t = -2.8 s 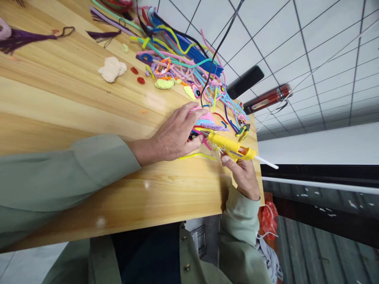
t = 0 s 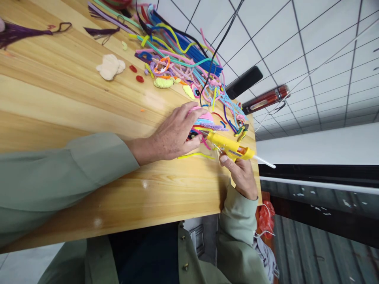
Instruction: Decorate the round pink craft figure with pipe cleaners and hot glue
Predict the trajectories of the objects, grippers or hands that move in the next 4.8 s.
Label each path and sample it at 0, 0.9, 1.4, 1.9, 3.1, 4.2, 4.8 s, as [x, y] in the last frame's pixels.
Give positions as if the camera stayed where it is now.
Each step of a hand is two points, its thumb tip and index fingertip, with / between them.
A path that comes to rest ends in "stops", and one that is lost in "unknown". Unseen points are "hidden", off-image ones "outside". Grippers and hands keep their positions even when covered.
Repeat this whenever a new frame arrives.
yellow hot glue gun: [229, 146] [243, 147] [278, 146] [255, 147] stops
left hand: [194, 137]/[207, 112] [193, 135]/[206, 111] [194, 133]/[204, 110] [195, 133]/[204, 111] [195, 132]/[204, 111] [193, 129]/[203, 111] [194, 127]/[203, 110]
right hand: [219, 155]/[219, 160] [230, 156]/[226, 155] [272, 143]/[272, 145] [258, 145]/[261, 146] [214, 139]/[202, 134] [213, 137]/[204, 133] [214, 133]/[204, 133]

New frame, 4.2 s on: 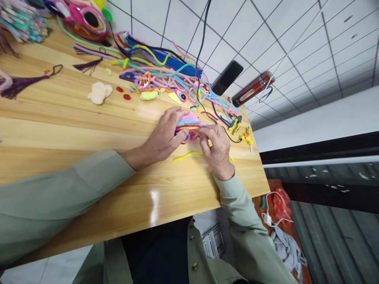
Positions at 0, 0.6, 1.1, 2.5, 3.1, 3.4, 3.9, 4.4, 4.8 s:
round pink pipe-cleaner craft figure: [189, 125] [188, 125] [187, 125] [187, 125] [185, 123] [183, 121] stops
left hand: [183, 131]/[189, 113] [183, 130]/[188, 113] [183, 128]/[188, 112] [183, 127]/[189, 112] [182, 123]/[185, 109] [182, 121]/[185, 108] [180, 121]/[183, 106] [179, 119]/[177, 102] [180, 119]/[178, 103]
right hand: [203, 135]/[193, 133] [202, 131]/[193, 133] [201, 131]/[192, 130] [201, 130]/[193, 129] [194, 131]/[189, 126] [186, 135]/[182, 125] [181, 136]/[180, 122] stops

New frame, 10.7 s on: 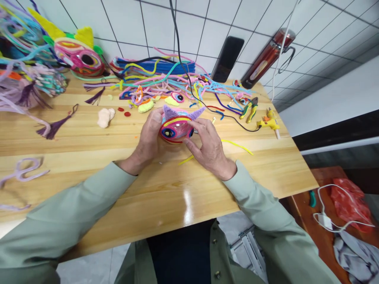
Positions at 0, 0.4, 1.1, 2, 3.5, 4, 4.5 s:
round pink pipe-cleaner craft figure: [176, 127] [175, 127] [176, 129] [174, 130] [173, 132] [171, 134] [169, 135]
left hand: [160, 112]/[171, 108] [179, 121]/[171, 108] [172, 120]/[171, 116] [173, 121]/[171, 116] [179, 120]/[171, 116] [177, 124]/[168, 116] unknown
right hand: [184, 139]/[182, 121] [180, 139]/[184, 115] [188, 134]/[183, 121] [190, 129]/[182, 129] [174, 147]/[179, 121] [174, 150]/[177, 124] [174, 151]/[174, 125]

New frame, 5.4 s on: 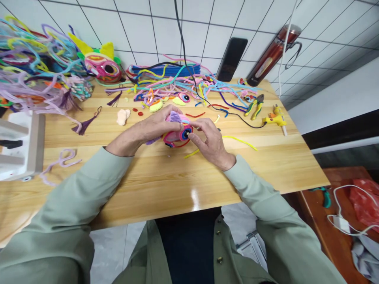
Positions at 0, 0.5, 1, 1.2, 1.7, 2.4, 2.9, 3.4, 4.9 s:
round pink pipe-cleaner craft figure: [177, 132] [177, 130] [177, 130] [178, 131] [181, 130] [187, 128] [187, 117] [189, 117] [192, 120]
right hand: [186, 136]/[184, 125] [190, 130]/[183, 124] [189, 130]/[183, 125] [188, 128]/[186, 127] [195, 132]/[196, 133] [199, 135]/[198, 137] [204, 136]/[205, 131] [199, 142]/[193, 137] [203, 135]/[200, 140]

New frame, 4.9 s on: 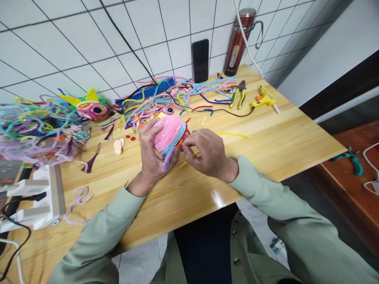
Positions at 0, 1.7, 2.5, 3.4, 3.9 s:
round pink pipe-cleaner craft figure: [169, 134] [166, 130] [164, 130] [151, 131] [150, 133]
yellow and green pliers: [239, 94] [245, 87] [235, 116] [201, 130] [197, 132]
left hand: [185, 155]/[162, 126] [167, 130]/[159, 119] [164, 128]/[155, 115] [172, 145]/[135, 115] [171, 146]/[134, 119]
right hand: [184, 143]/[183, 150] [255, 85]/[257, 84] [235, 132]/[223, 135] [208, 131]/[207, 100] [204, 133]/[205, 102]

